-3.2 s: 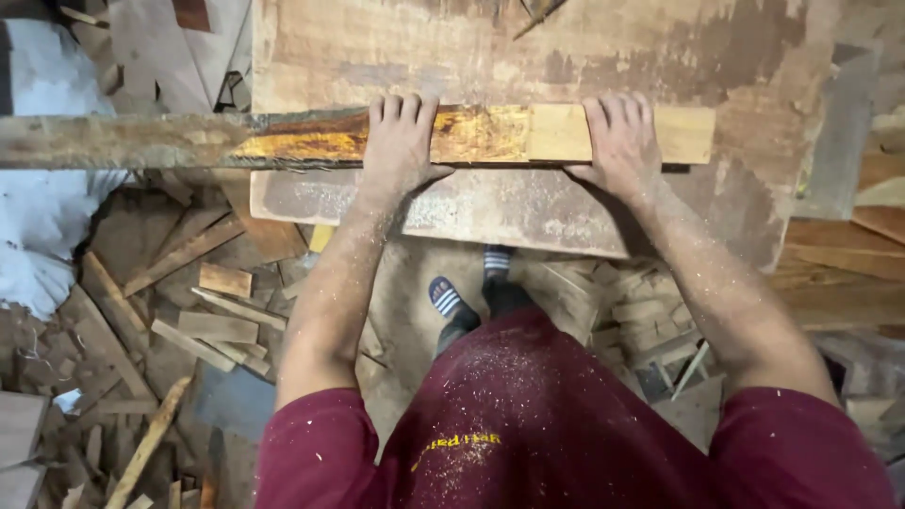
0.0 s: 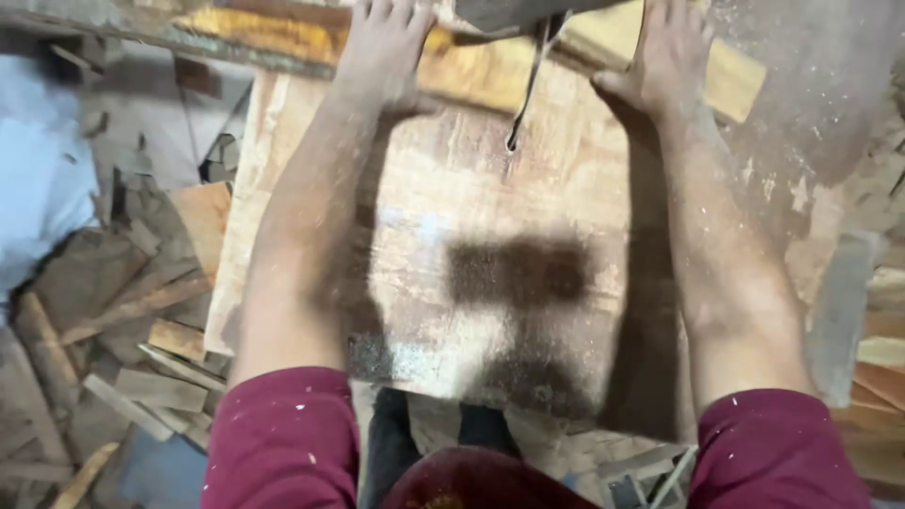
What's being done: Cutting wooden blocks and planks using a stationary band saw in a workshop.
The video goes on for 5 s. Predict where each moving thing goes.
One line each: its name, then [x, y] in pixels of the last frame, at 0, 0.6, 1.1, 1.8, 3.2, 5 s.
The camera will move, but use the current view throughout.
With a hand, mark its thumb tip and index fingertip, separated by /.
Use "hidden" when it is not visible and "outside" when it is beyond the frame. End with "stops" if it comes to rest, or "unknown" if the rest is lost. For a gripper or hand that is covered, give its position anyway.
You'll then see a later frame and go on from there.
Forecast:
long weathered plank: hidden [308, 239] [398, 277] [427, 259] [290, 183] [391, 94]
pale rectangular wooden block: [665, 57] [665, 414] [583, 349] [541, 269] [583, 240] [628, 109]
short yellow plank piece: [622, 59] [639, 417] [657, 402] stops
right hand: [601, 78]/outside [617, 448]/[642, 376] [563, 365]/[581, 315] [535, 265]/[540, 236] [539, 264]/[574, 207] [589, 143]/[626, 69]

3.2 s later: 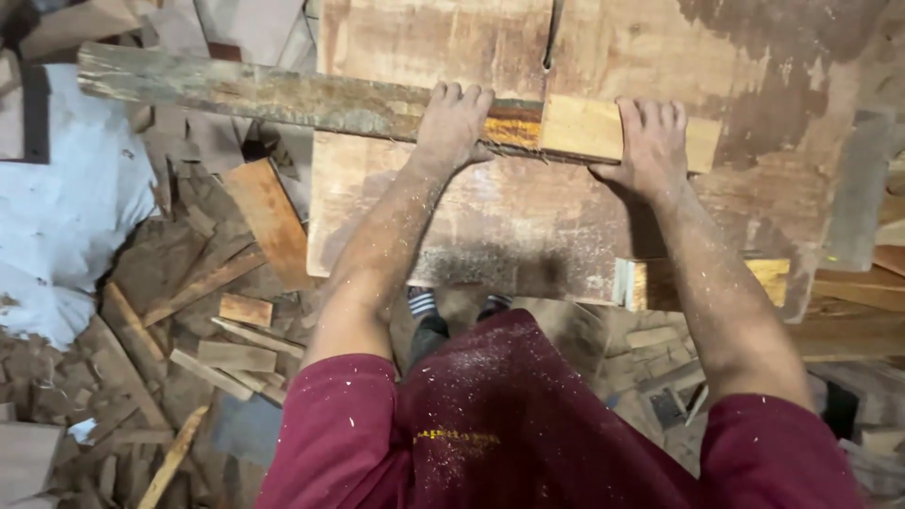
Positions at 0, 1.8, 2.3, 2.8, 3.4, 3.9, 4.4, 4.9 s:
long weathered plank: [382, 109] [451, 25] [305, 12] [355, 193] [345, 190] [459, 198] [459, 198] [474, 189]
pale rectangular wooden block: [631, 134] [662, 9] outside [621, 28] [673, 198] [736, 240] [750, 240] [566, 182]
short orange-brown plank piece: hidden hidden hidden hidden [662, 211] [701, 251] [705, 253] [727, 237]
pointed orange wood offcut: hidden hidden hidden hidden [503, 220] [582, 197] [549, 250] [533, 253]
right hand: [591, 164]/[621, 104] [627, 49]/outside [616, 13]/outside outside [668, 213]/[680, 174] [739, 272]/[759, 211] [742, 270]/[761, 206] [557, 194]/[554, 148]

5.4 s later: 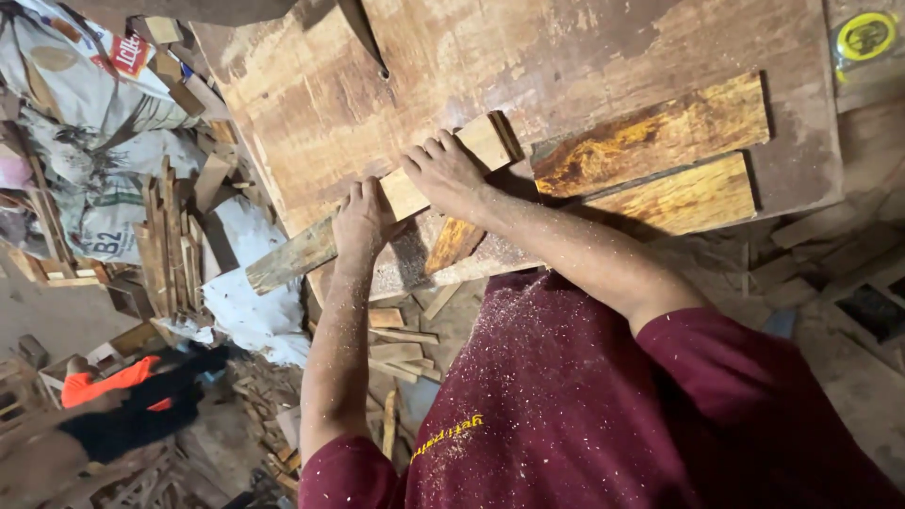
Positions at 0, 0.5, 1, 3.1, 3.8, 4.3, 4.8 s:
long weathered plank: [361, 221] [361, 221] [341, 211] [262, 93] [359, 224] [320, 246] [337, 229]
pale rectangular wooden block: [443, 168] [447, 166] [441, 158] outside [607, 88] [415, 193] [417, 196]
short gray plank piece: hidden hidden hidden outside [599, 119] [616, 78] [616, 78]
left hand: [408, 223]/[374, 184] [398, 216]/[371, 179] [374, 230]/[327, 189] [351, 75]/[317, 47] [457, 227]/[410, 164] [344, 235]/[306, 196] [379, 243]/[348, 193]
right hand: [429, 177]/[405, 153] [427, 170]/[409, 150] [447, 190]/[421, 138] outside [604, 124]/[613, 53] [417, 227]/[396, 177] [398, 222]/[384, 183]

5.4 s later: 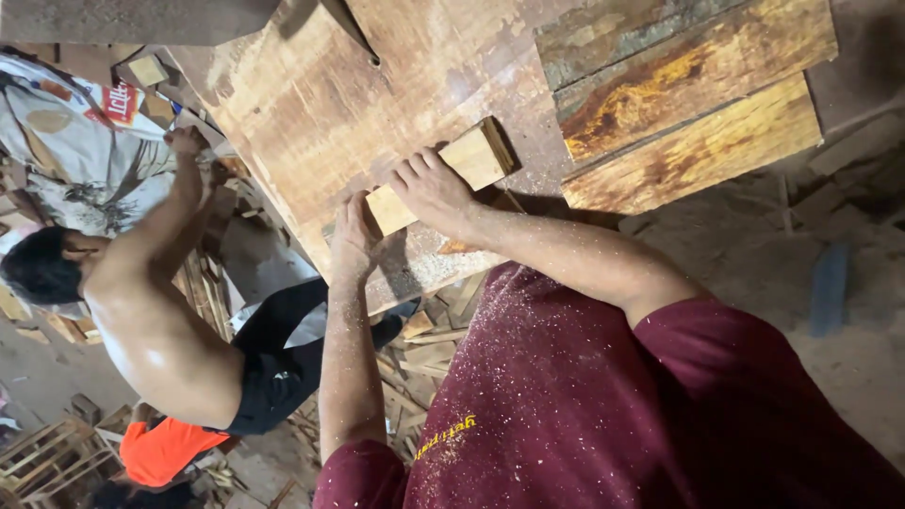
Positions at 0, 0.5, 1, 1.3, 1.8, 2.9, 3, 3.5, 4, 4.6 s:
long weathered plank: [356, 221] [352, 229] [363, 158] [363, 131] [354, 100] [333, 52] [317, 57] [376, 251] [388, 225] [399, 210]
pale rectangular wooden block: [431, 180] [421, 189] [417, 107] [418, 76] [409, 23] outside outside [445, 101] [663, 36] [669, 72]
yellow and gray wood offcut: hidden hidden hidden hidden hidden hidden hidden [473, 122] [482, 69] [433, 101]
left hand: [403, 229]/[362, 191] [365, 254]/[318, 220] [385, 181]/[332, 148] [384, 153]/[331, 119] [373, 125]/[318, 91] [344, 82]/[295, 51] [337, 81]/[303, 61] [397, 265]/[351, 245] [411, 243]/[373, 215] [423, 207]/[367, 185]
right hand: [414, 189]/[399, 168] [421, 215]/[387, 174] [428, 134]/[389, 89] [431, 105]/[390, 57] [433, 66]/[384, 13] [432, 10]/outside outside [469, 129]/[422, 83] [648, 109]/outside [482, 98]/[443, 47]

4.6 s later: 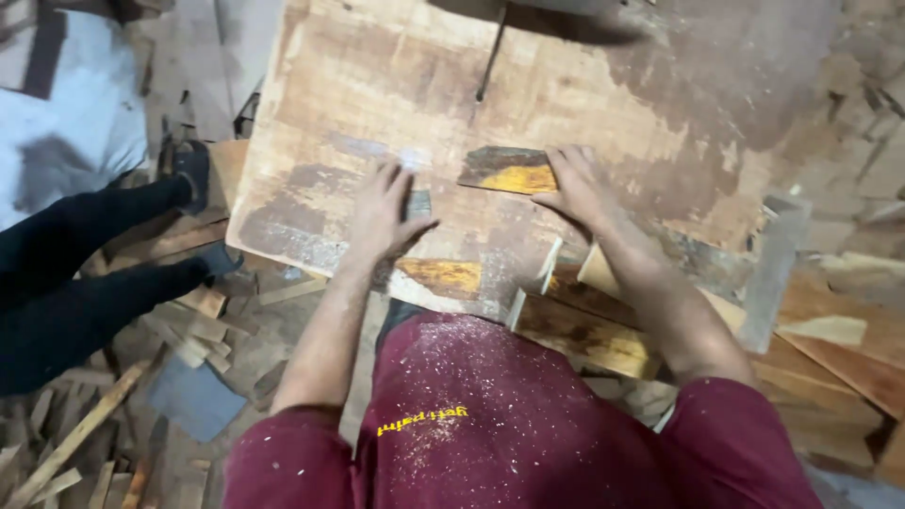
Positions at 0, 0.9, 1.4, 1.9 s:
long weathered plank: [407, 206] [387, 217] [376, 219] hidden
yellow and gray wood offcut: [512, 171] [512, 122] [429, 277] hidden
small yellow wood chip: hidden [411, 95] [391, 209] hidden
left hand: [432, 224]/[411, 169] [414, 109]/[416, 82] [374, 244]/[390, 202] [357, 237]/[382, 198]
right hand: [536, 201]/[547, 151] [514, 146]/[536, 107] [428, 298]/[447, 248] [487, 286]/[510, 275]

